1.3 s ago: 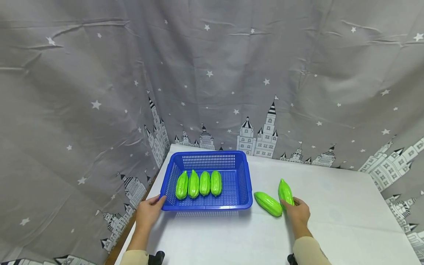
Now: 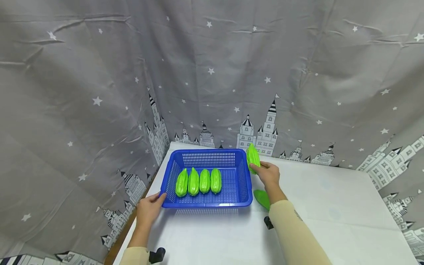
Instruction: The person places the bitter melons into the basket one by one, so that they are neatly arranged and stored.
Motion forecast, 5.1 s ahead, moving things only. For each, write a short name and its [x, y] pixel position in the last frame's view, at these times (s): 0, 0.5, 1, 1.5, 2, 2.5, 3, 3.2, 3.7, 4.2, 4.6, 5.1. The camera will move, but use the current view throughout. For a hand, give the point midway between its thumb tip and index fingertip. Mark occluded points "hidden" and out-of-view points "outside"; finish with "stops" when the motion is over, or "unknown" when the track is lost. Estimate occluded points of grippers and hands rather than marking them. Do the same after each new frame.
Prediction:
green bitter melon: [253, 158] [232, 161] [226, 171] [226, 180] [230, 183] stops
green bitter melon: [264, 199] [264, 199] [264, 199] [264, 199] [264, 199] [264, 199] [264, 199] [264, 199] [264, 199] [268, 201] [271, 174] [239, 167]
right hand: [248, 164] [227, 167] [222, 176] [222, 178] [223, 168] [243, 159] [274, 166] [271, 171] [264, 199] [263, 198] [267, 172] [235, 165]

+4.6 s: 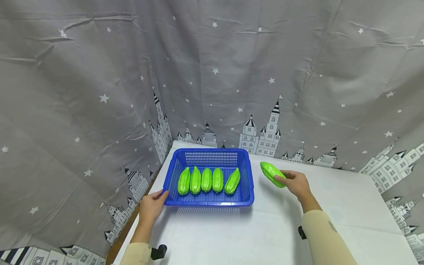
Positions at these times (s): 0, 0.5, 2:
green bitter melon: [274, 174] [242, 166] [194, 196]
right hand: [269, 173] [237, 165] [207, 173]

